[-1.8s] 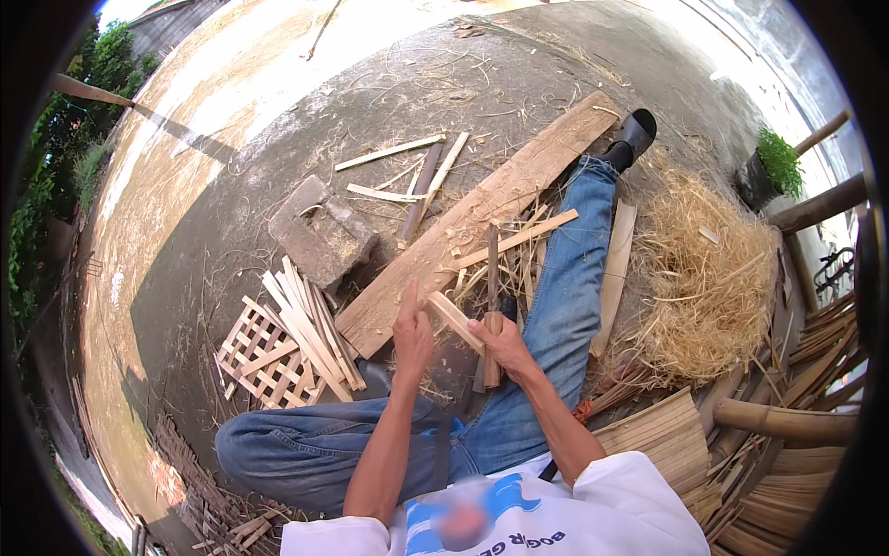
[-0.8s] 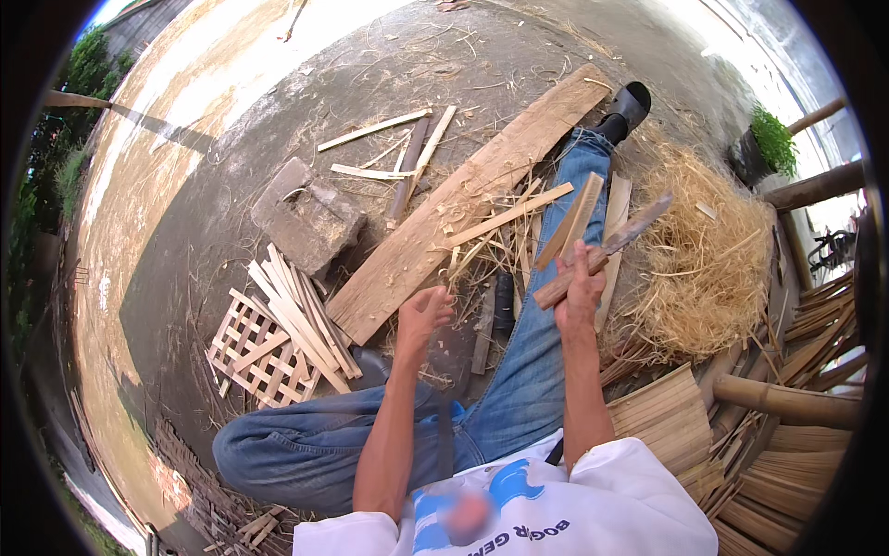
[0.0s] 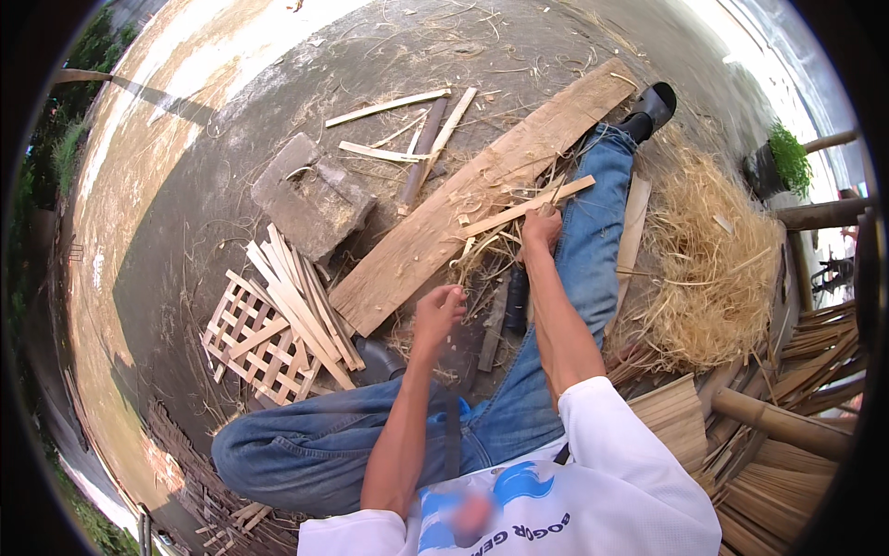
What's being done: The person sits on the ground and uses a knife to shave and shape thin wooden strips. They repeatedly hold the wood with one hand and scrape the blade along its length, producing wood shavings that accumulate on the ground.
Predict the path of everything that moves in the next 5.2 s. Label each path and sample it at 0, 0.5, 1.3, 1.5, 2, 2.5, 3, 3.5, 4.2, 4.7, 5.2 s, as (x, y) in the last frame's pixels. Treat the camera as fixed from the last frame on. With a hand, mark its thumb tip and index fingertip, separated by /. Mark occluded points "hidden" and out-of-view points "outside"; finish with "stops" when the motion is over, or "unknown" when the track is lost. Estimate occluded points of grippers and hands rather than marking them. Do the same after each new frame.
knife with wooden handle: (550, 188) (458, 229) (380, 299) (405, 286) (418, 283) (414, 288) (429, 285) (423, 279) (440, 281) (372, 163) (434, 273)
flat tan bamboo strip: (528, 207) (390, 257) (348, 273) (346, 273) (353, 272) (348, 273) (346, 265) (348, 263) (355, 245) (415, 218) (341, 268)
left hand: (456, 286)/(458, 287) (351, 265)/(365, 251) (311, 268)/(309, 254) (305, 272)/(305, 257) (307, 270)/(308, 254) (303, 273)/(302, 256) (304, 261)/(310, 244) (302, 262)/(310, 245) (276, 282)/(287, 263) (384, 250)/(376, 236) (296, 263)/(286, 249)
right hand: (527, 208)/(542, 208) (428, 237)/(433, 241) (405, 325)/(422, 337) (412, 319)/(429, 331) (430, 310)/(444, 324) (420, 323)/(438, 336) (429, 316)/(443, 331) (425, 314)/(443, 327) (431, 287)/(427, 299) (402, 225)/(422, 203) (419, 289)/(431, 304)

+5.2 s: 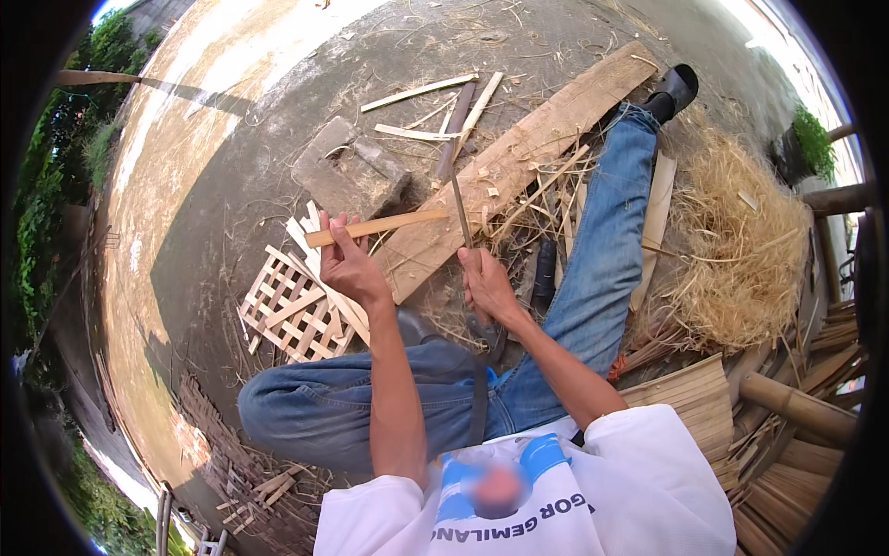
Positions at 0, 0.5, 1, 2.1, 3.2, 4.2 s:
knife with wooden handle: (467, 239) (411, 261) (442, 253) (443, 254) (436, 242) (416, 239)
left hand: (335, 223)/(326, 213) (332, 229)/(319, 219) (328, 226)/(318, 215) (334, 219)/(326, 206) (344, 214)/(352, 214) (358, 211)/(338, 201)
right hand: (452, 253)/(463, 270) (428, 290)/(444, 304) (455, 277)/(468, 291) (459, 279)/(475, 294) (448, 267)/(466, 282) (437, 275)/(452, 287)

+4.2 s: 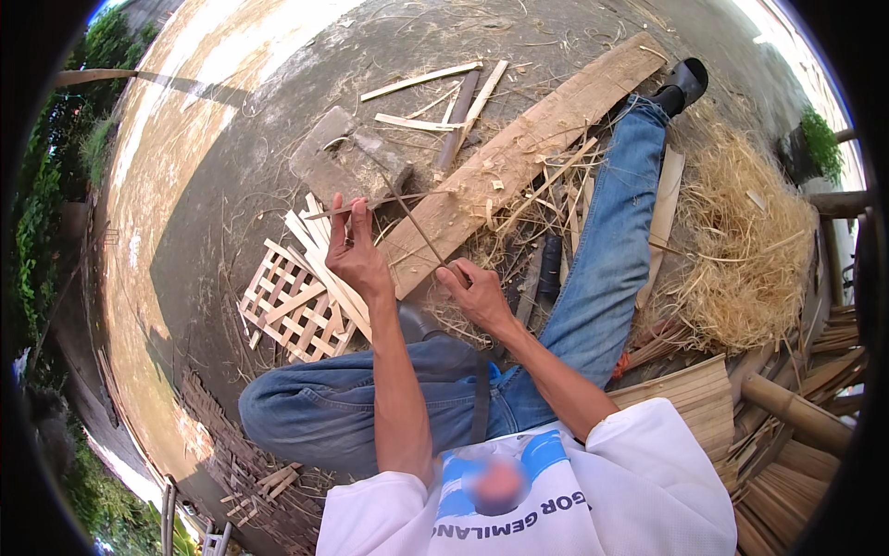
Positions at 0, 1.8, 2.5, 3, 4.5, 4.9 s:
knife with wooden handle: (421, 232) (517, 178) (555, 124) (419, 74) (455, 217) (450, 212)
flat tan bamboo strip: (368, 204) (459, 256) (480, 257) (423, 183) (442, 224) (442, 225)
left hand: (360, 205)/(339, 194) (468, 284)/(470, 273) (484, 292)/(478, 261) (435, 176)/(430, 151) (457, 211)/(449, 181) (458, 216)/(446, 177)
right hand: (442, 270)/(457, 282) (545, 215)/(558, 215) (529, 154)/(531, 167) (433, 169)/(436, 127) (476, 232)/(450, 236) (469, 237)/(449, 209)

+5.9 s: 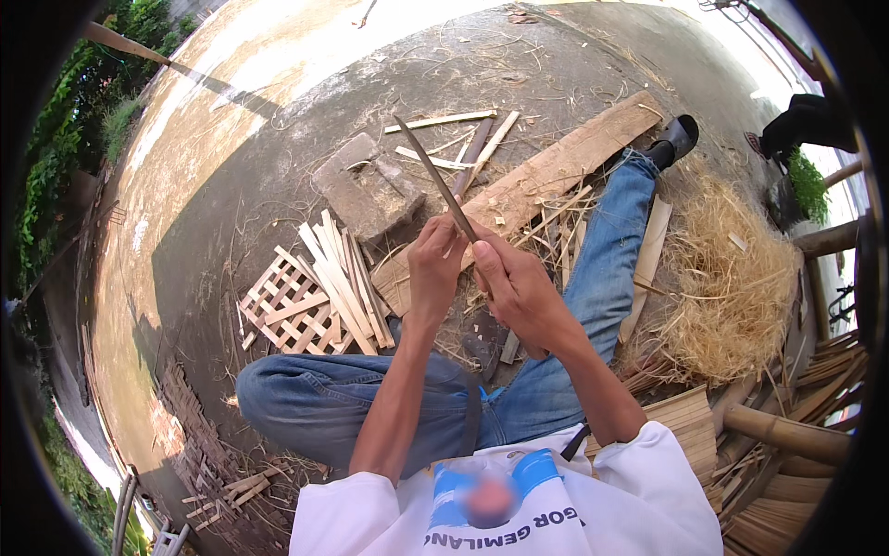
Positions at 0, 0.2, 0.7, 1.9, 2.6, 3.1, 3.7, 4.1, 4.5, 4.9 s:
knife with wooden handle: (464, 224) (465, 223) (455, 216) (438, 268) (396, 298) (426, 283) (423, 277) (445, 281) (437, 281) (447, 285)
flat tan bamboo strip: (450, 245) (450, 244) (426, 212) (406, 243) (387, 248) stops
left hand: (464, 232)/(461, 198) (466, 238)/(462, 202) (422, 214)/(438, 239) (359, 236)/(366, 263) (324, 241)/(338, 264) (317, 244)/(334, 266) (329, 241)/(344, 253) (332, 236)/(347, 246) stops
right hand: (482, 241)/(468, 216) (484, 242)/(470, 219) (471, 244)/(463, 220) (431, 280)/(430, 307) (423, 319)/(434, 339) (435, 320)/(444, 336) (436, 318)/(448, 331) (445, 309)/(451, 327) (450, 309)/(456, 326) (457, 306)/(464, 324)

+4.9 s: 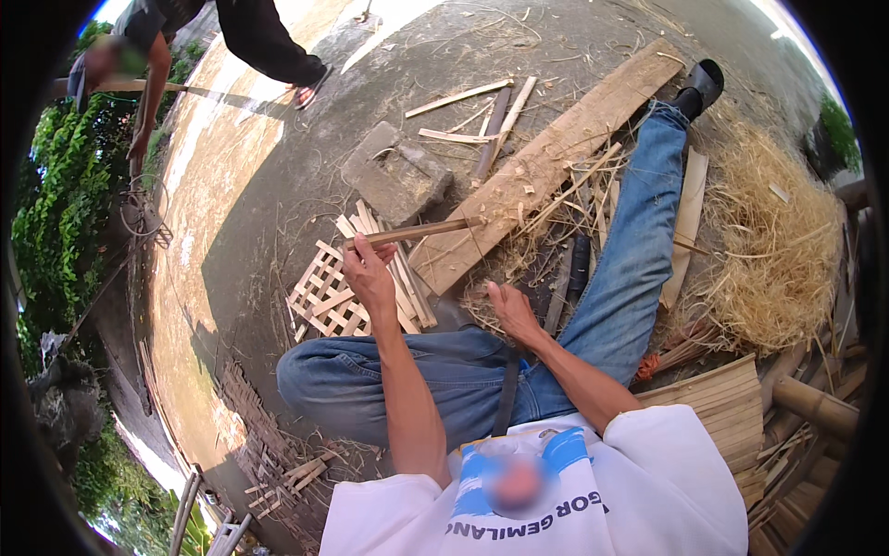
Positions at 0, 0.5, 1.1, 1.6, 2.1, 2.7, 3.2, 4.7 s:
knife with wooden handle: (481, 264) (494, 263) (480, 261) (492, 264) (485, 262) (509, 229) (511, 205) (530, 215)
flat tan bamboo strip: (411, 232) (412, 236) (413, 232) (413, 228) (412, 229) (414, 240) (443, 204) (254, 244)
left hand: (361, 232)/(377, 238) (367, 233)/(384, 242) (358, 232)/(373, 238) (358, 231)/(374, 231) (357, 232)/(372, 234) (354, 215)/(375, 224) (462, 243)/(475, 242) (281, 323)/(296, 304)
right hand: (492, 284)/(502, 301) (496, 282)/(507, 299) (492, 283)/(502, 299) (493, 281)/(497, 304) (492, 287)/(501, 306) (492, 255)/(511, 255) (503, 246)/(518, 251) (534, 239)/(558, 249)

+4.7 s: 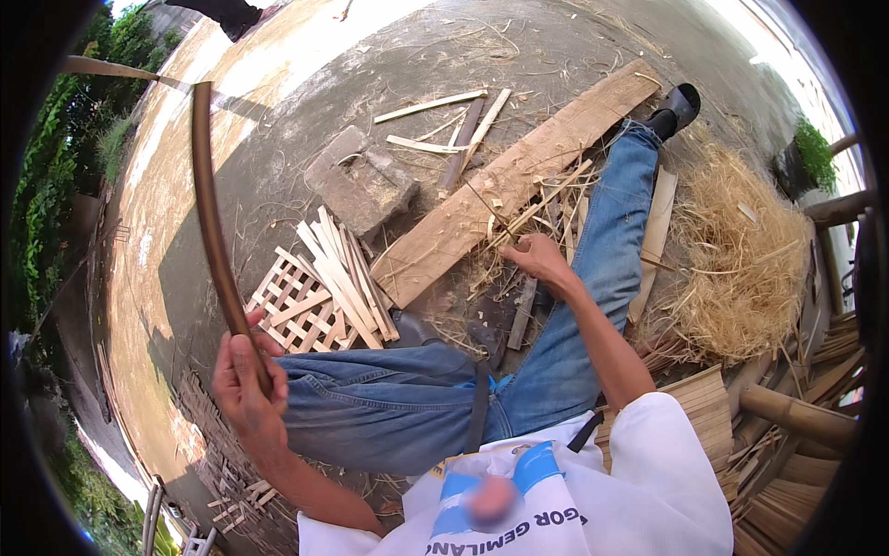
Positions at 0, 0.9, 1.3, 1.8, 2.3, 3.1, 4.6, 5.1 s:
knife with wooden handle: (500, 227) (505, 210) (497, 131) (439, 101) (490, 131) (453, 276) (472, 270) (474, 274)
thin pale bamboo strip: (429, 104) (429, 104) (429, 104) (424, 106) (441, 122) (317, 271) (393, 228) (399, 223)
left hand: (244, 339)/(259, 318) (227, 318)/(230, 305) (315, 323)/(307, 286) (316, 297)/(321, 268) (320, 326)/(312, 287) (260, 269)/(264, 252) (324, 227)/(332, 225) (338, 215)/(339, 207)
right hand: (504, 251)/(527, 261) (505, 248)/(515, 240) (499, 149)/(509, 145) (466, 115)/(456, 96) (495, 167)/(504, 166) (452, 317)/(460, 316) (473, 291)/(479, 303) (476, 291)/(477, 311)

